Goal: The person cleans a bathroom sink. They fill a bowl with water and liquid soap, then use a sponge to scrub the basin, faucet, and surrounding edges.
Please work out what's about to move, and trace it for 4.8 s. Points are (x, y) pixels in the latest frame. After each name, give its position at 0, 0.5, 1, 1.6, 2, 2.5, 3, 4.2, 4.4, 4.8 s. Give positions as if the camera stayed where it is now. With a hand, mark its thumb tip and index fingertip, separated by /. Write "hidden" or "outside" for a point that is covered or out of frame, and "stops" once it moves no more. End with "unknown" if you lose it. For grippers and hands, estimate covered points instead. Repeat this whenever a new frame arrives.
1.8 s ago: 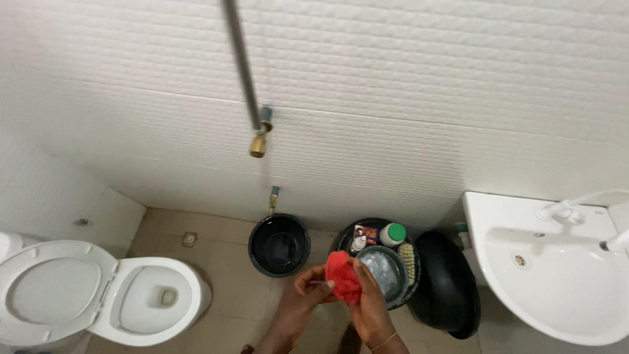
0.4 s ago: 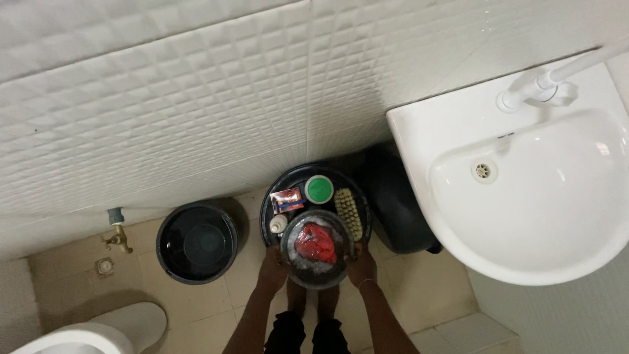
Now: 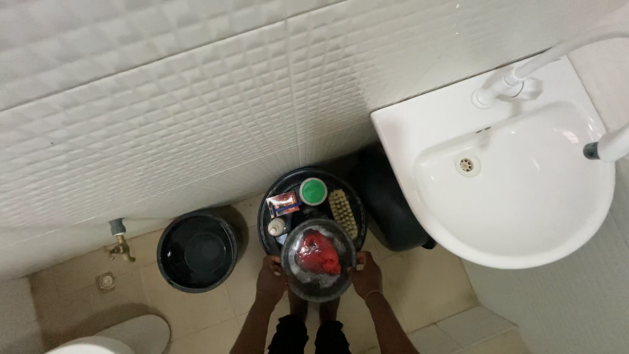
red mesh sponge: (318, 254) (318, 254) (318, 254) outside outside outside outside (484, 342) (493, 352) outside
gray plastic bowl: (318, 260) (326, 303) (377, 349) (436, 336) (477, 340) (487, 331) (498, 336) (486, 327) (486, 332) (489, 333)
left hand: (287, 272)/(281, 260) (287, 303)/(283, 292) outside/(327, 313) outside/(381, 330) outside/(421, 330) outside/(424, 320) outside/(429, 317) outside/(423, 317) outside/(423, 319) outside/(430, 322)
right hand: (346, 263)/(355, 251) (374, 314)/(378, 298) outside/(449, 337) outside outside outside/(499, 351) outside/(525, 343) outside/(479, 313) outside/(486, 334) outside/(543, 320)

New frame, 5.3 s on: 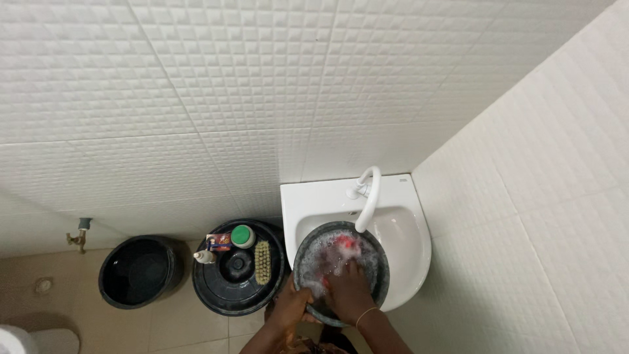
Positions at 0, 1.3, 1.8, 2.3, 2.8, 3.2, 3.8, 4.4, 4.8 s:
red mesh sponge: (339, 254) (342, 264) (350, 260) (346, 263) (346, 265) (346, 267) (339, 268) (337, 269) (365, 262)
right hand: (330, 298)/(328, 276) (342, 264)/(345, 256) (341, 283)/(343, 256) (357, 269)/(344, 257) (340, 276)/(334, 250) (353, 274)/(341, 261) (346, 263)/(349, 249) (349, 276)/(339, 262) (357, 256)/(361, 256)

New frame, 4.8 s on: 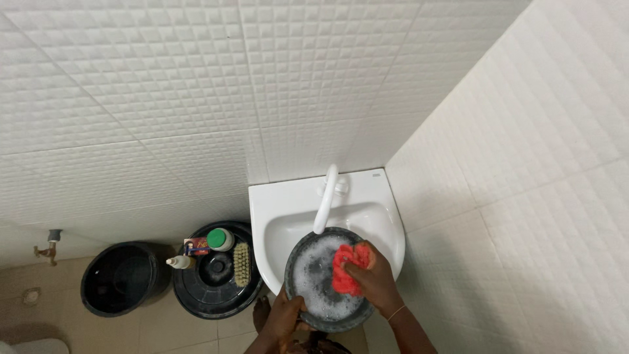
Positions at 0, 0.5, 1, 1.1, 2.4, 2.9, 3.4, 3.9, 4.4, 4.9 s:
red mesh sponge: (350, 267) (342, 279) (350, 264) (351, 264) (352, 192) (369, 193) (372, 190) (390, 220) (377, 187) (371, 194)
gray plastic bowl: (332, 279) (343, 281) (346, 277) (345, 275) (330, 289) (322, 289) (316, 292) (317, 291) (313, 294) (308, 294)
left hand: (303, 303)/(299, 279) (314, 303)/(313, 283) (318, 297)/(315, 279) (319, 297)/(316, 280) (308, 308)/(302, 284) (299, 309)/(295, 282) (294, 309)/(289, 284) (292, 309)/(289, 284) (287, 311)/(284, 288) (286, 311)/(282, 287)
right hand: (342, 262)/(346, 262) (348, 297)/(336, 266) (340, 270)/(344, 260) (343, 268)/(345, 256) (357, 207)/(351, 196) (367, 209)/(367, 196) (370, 205)/(373, 190) (386, 231)/(391, 218) (373, 198)/(369, 191) (370, 202)/(366, 193)

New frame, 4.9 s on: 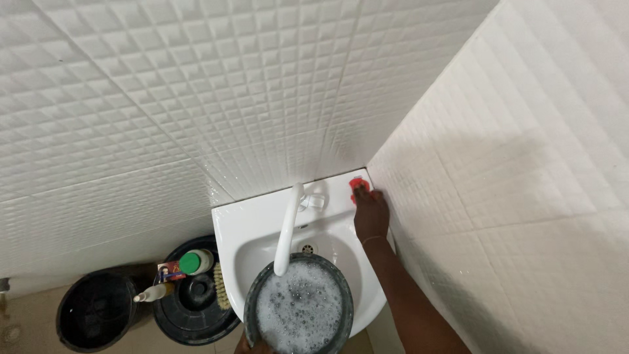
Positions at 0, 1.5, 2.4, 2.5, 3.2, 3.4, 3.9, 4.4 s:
red mesh sponge: (359, 188) (373, 257) (359, 315) (363, 310) (380, 247) (321, 301) (388, 256) (357, 287)
gray plastic bowl: (298, 307) (293, 297) (267, 249) (265, 247) (255, 238) (256, 233) stops
left hand: (273, 331)/(269, 301) (261, 327)/(260, 299) (244, 284)/(242, 266) (242, 281)/(238, 265) (230, 265)/(227, 259) (230, 264)/(231, 257) (232, 265)/(233, 251) (230, 262)/(232, 248)
right hand: (358, 197)/(353, 187) (373, 269)/(367, 257) (360, 323)/(352, 316) (365, 314)/(363, 305) (376, 265)/(370, 249) (319, 311)/(312, 300) (379, 280)/(378, 270) (356, 300)/(351, 292)

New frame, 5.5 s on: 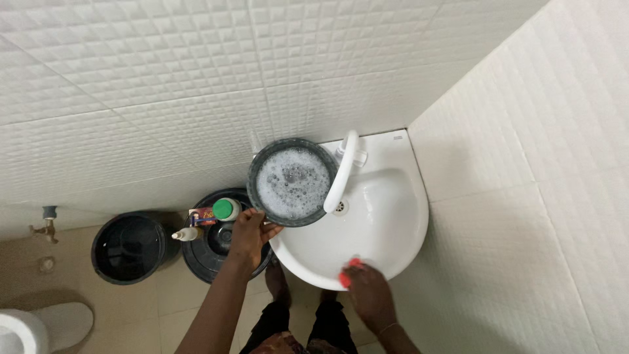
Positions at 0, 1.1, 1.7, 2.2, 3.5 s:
red mesh sponge: (349, 272) (343, 285) (344, 281) (424, 230) (344, 171)
gray plastic bowl: (293, 182) (304, 191) (300, 185) (286, 189) (266, 203)
left hand: (261, 211)/(262, 212) (273, 214)/(275, 217) (268, 211)/(272, 213) (254, 215)/(258, 217) (250, 230)/(245, 229)
right hand: (351, 283)/(346, 270) (345, 297)/(343, 277) (343, 289)/(345, 270) (421, 232)/(428, 223) (350, 182)/(341, 165)

